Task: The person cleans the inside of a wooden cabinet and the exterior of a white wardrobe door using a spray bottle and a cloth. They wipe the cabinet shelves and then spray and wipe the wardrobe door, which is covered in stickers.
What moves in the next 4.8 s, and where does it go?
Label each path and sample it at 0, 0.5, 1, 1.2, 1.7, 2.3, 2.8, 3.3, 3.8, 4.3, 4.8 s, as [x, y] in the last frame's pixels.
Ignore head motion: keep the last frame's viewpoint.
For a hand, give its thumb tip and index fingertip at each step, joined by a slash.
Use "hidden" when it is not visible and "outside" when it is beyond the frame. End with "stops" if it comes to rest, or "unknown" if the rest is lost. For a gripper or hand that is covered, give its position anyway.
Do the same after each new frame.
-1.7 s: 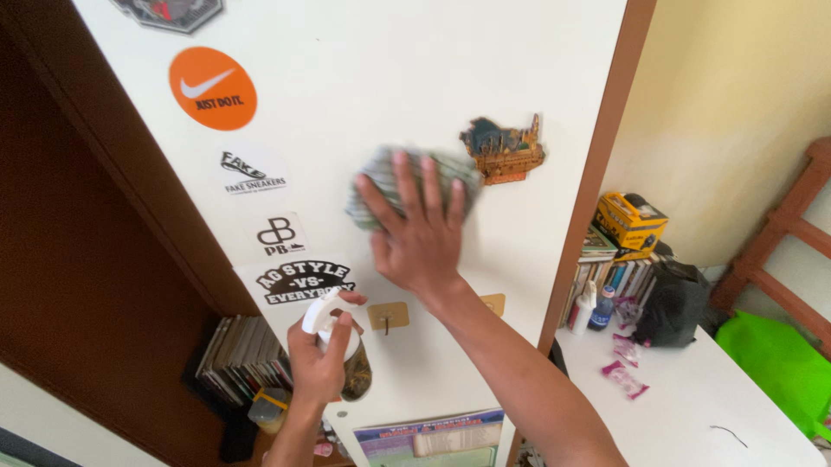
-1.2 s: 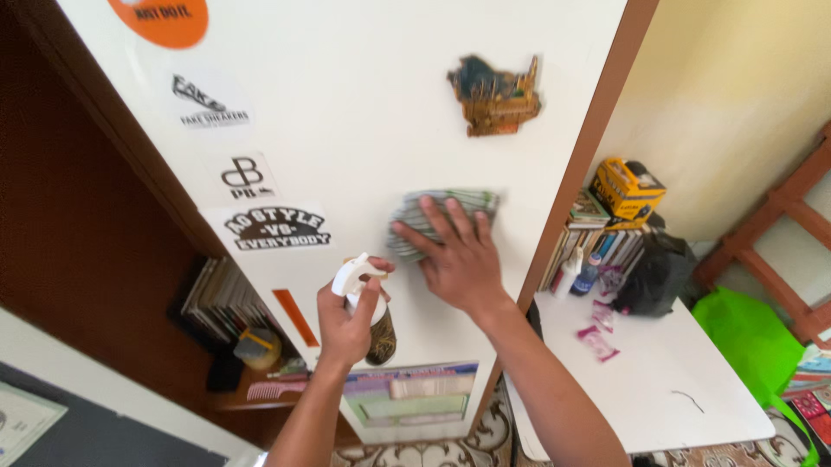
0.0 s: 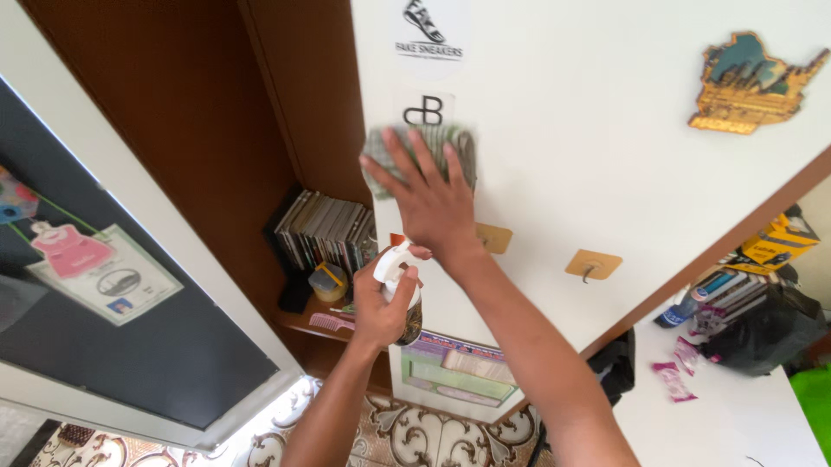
spray bottle with white trigger: [403, 288] [386, 261] [357, 253] [359, 257] [398, 266] [437, 286] [550, 314] [640, 342] [703, 308] [656, 343] [622, 368]
grey-green checked cloth: [418, 158] [543, 198] [457, 55] [410, 147] [595, 165] [511, 179] [700, 215] [749, 257] outside [793, 231] [800, 225]
left hand: [413, 268]/[422, 253] [397, 238]/[409, 226] [369, 229]/[380, 220] [369, 233]/[380, 220] [412, 246]/[423, 237] [444, 263]/[453, 252] [561, 289]/[569, 277] [656, 316]/[663, 300] [734, 271]/[743, 260] [671, 316]/[681, 302] [641, 347]/[648, 339]
right hand: [413, 184]/[369, 152] [501, 222]/[500, 180] [412, 108]/[393, 41] [384, 188]/[364, 139] [553, 193]/[564, 145] [487, 202]/[464, 170] [652, 228]/[670, 200] [696, 272]/[715, 240] outside [739, 254]/[772, 220] [742, 241]/[786, 207]

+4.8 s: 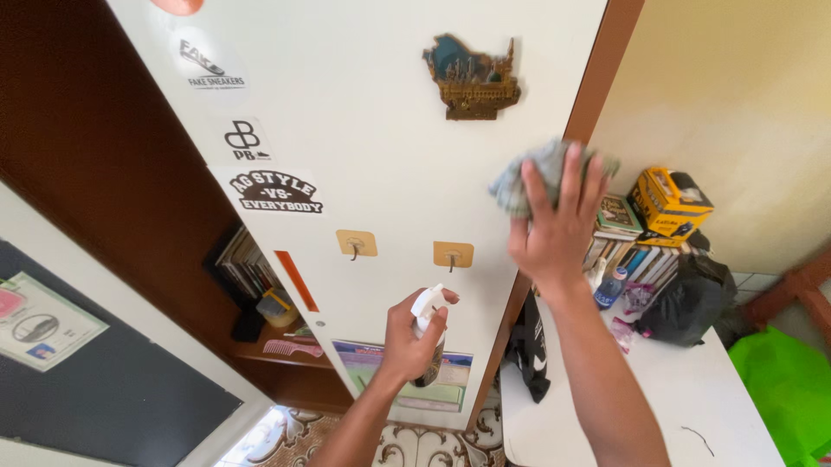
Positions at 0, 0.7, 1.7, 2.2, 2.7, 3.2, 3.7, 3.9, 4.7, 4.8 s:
spray bottle with white trigger: [430, 331] [419, 344] [260, 340] [237, 328] [245, 324] [204, 309] [146, 320] [146, 320] [164, 322] [166, 323]
grey-green checked cloth: [549, 179] [502, 281] [385, 274] [391, 282] [392, 288] [348, 296] [271, 254] [250, 224] [262, 257] [265, 266]
left hand: [444, 309]/[454, 301] [428, 320]/[438, 314] [284, 322]/[277, 331] [260, 315]/[259, 304] [266, 305]/[264, 308] [229, 300]/[224, 303] [169, 315]/[169, 311] [167, 318]/[170, 311] [182, 315]/[188, 310] [184, 317]/[191, 311]
right hand: [520, 200]/[527, 164] [479, 292]/[483, 269] [363, 289]/[363, 266] [374, 295]/[368, 271] [370, 305]/[368, 283] [328, 311]/[323, 291] [252, 269]/[248, 244] [229, 242]/[227, 215] [247, 268]/[241, 249] [246, 273]/[265, 257]

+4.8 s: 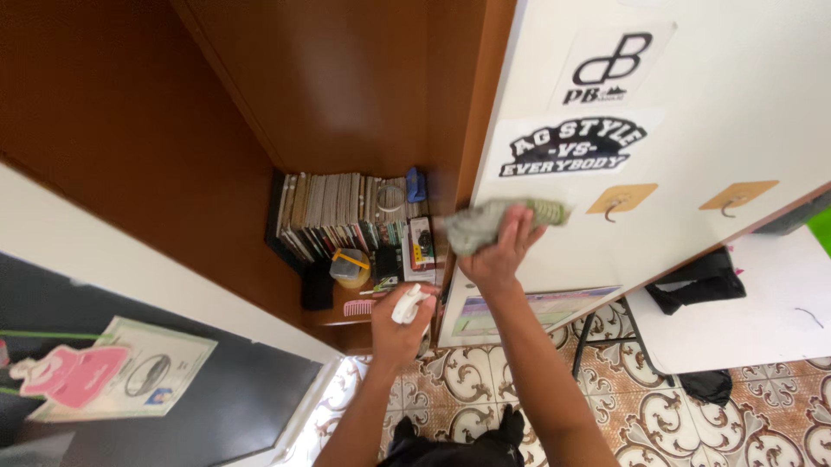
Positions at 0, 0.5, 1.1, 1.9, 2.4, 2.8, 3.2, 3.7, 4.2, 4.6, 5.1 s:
spray bottle with white trigger: [410, 311] [415, 312] [418, 317] [422, 331] [424, 338] [427, 345] [437, 346] [453, 337] [440, 334] [419, 336] [412, 337]
grey-green checked cloth: [497, 223] [481, 286] [538, 232] [474, 276] [477, 265] [478, 285] [520, 248] [503, 246] [496, 208] [476, 267] [479, 231]
left hand: [432, 301]/[433, 292] [433, 300]/[436, 294] [435, 301]/[439, 296] [438, 318]/[442, 312] [438, 325]/[445, 319] [443, 329]/[448, 324] [452, 328]/[454, 324] [465, 317]/[467, 314] [456, 319]/[459, 314] [438, 324]/[443, 320] [431, 325]/[438, 322]
right hand: [460, 235]/[504, 211] [477, 295]/[484, 275] [514, 229]/[544, 226] [478, 291]/[475, 266] [481, 285]/[477, 256] [491, 298]/[476, 274] [512, 263]/[530, 242] [486, 257]/[503, 236] [462, 229]/[488, 197] [459, 276]/[475, 256] [447, 248]/[470, 228]

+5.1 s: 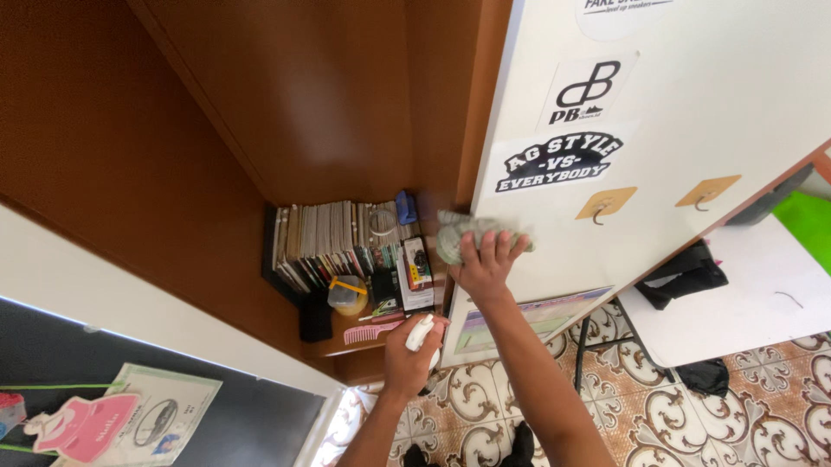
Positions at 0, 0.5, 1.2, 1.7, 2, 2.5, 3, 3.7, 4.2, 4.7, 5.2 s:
spray bottle with white trigger: [423, 341] [420, 341] [485, 355] [508, 328] [519, 314] [490, 311] [502, 325] [494, 337] [491, 328] [482, 341] [488, 348]
grey-green checked cloth: [478, 237] [482, 230] [610, 249] [543, 262] [563, 260] [559, 267] [553, 278] [558, 286] [564, 282] [574, 275] [506, 276]
left hand: [441, 328]/[447, 326] [434, 322]/[440, 320] [498, 335]/[502, 335] [521, 313]/[521, 310] [531, 298]/[532, 295] [503, 302]/[501, 301] [512, 311]/[509, 306] [511, 323]/[504, 319] [506, 317]/[501, 313] [492, 325]/[491, 324] [496, 332]/[497, 331]
right hand: [449, 256]/[469, 235] [459, 247]/[472, 219] [589, 256]/[626, 239] [520, 281]/[519, 264] [542, 279]/[542, 262] [538, 275]/[541, 264] [535, 289]/[537, 280] [539, 292]/[542, 285] [545, 290]/[553, 278] [553, 280]/[565, 266] [487, 287]/[488, 278]

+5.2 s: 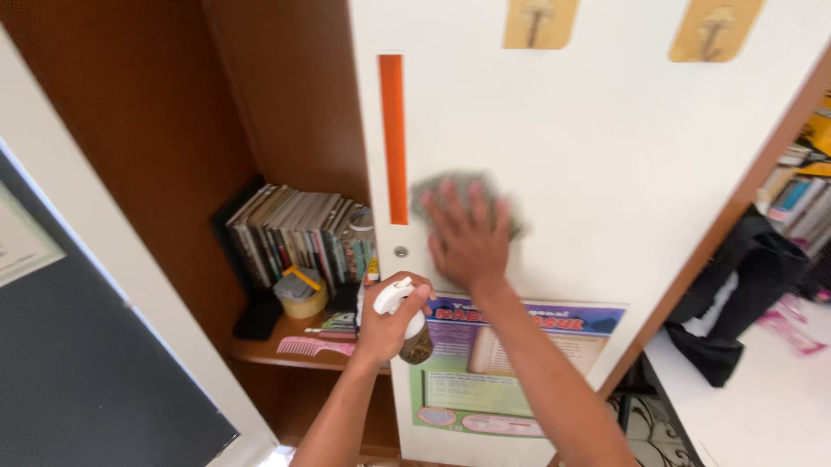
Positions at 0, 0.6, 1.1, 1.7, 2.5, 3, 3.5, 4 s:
spray bottle with white trigger: [408, 319] [421, 324] [403, 324] [445, 315] [490, 325] [529, 342] [512, 344] [525, 342]
grey-green checked cloth: [462, 206] [608, 185] [443, 184] [651, 179] [617, 247] [707, 155] [659, 270] [712, 195]
left hand: [426, 289]/[431, 295] [440, 292]/[447, 299] [419, 288]/[426, 297] [464, 279]/[470, 288] [508, 288]/[515, 299] [547, 304]/[551, 314] [531, 313]/[534, 323] [543, 313]/[545, 324]
right hand: [433, 230]/[428, 193] [564, 199]/[588, 157] [408, 209]/[398, 173] [600, 200]/[625, 154] [575, 272]/[582, 237] [637, 177]/[692, 129] [612, 276]/[661, 250] [656, 207]/[723, 171]

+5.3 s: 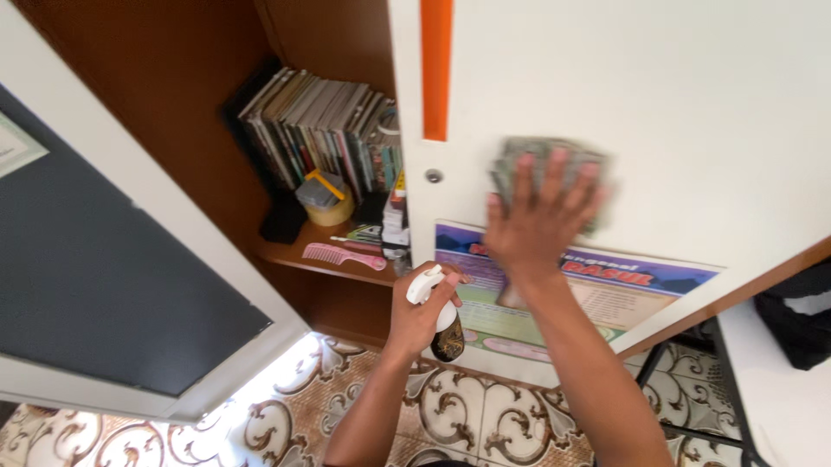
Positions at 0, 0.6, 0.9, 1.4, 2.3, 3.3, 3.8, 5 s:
spray bottle with white trigger: [440, 311] [401, 320] [434, 324] [426, 328] [572, 350] [634, 375] [629, 386] [540, 404]
grey-green checked cloth: [551, 179] [445, 176] [560, 187] [683, 182] [712, 256] [625, 337] [632, 337] [609, 364]
left hand: [456, 276]/[460, 282] [411, 284]/[418, 289] [452, 288]/[457, 295] [449, 296]/[452, 302] [598, 322]/[597, 328] [672, 355]/[653, 352] [660, 361]/[645, 361] [571, 394]/[560, 398]
right hand: [494, 192]/[527, 157] [418, 198]/[410, 164] [519, 208]/[535, 171] [618, 195]/[687, 176] [656, 262]/[715, 243] [580, 354]/[615, 333] [597, 354]/[626, 333] [582, 365]/[614, 355]

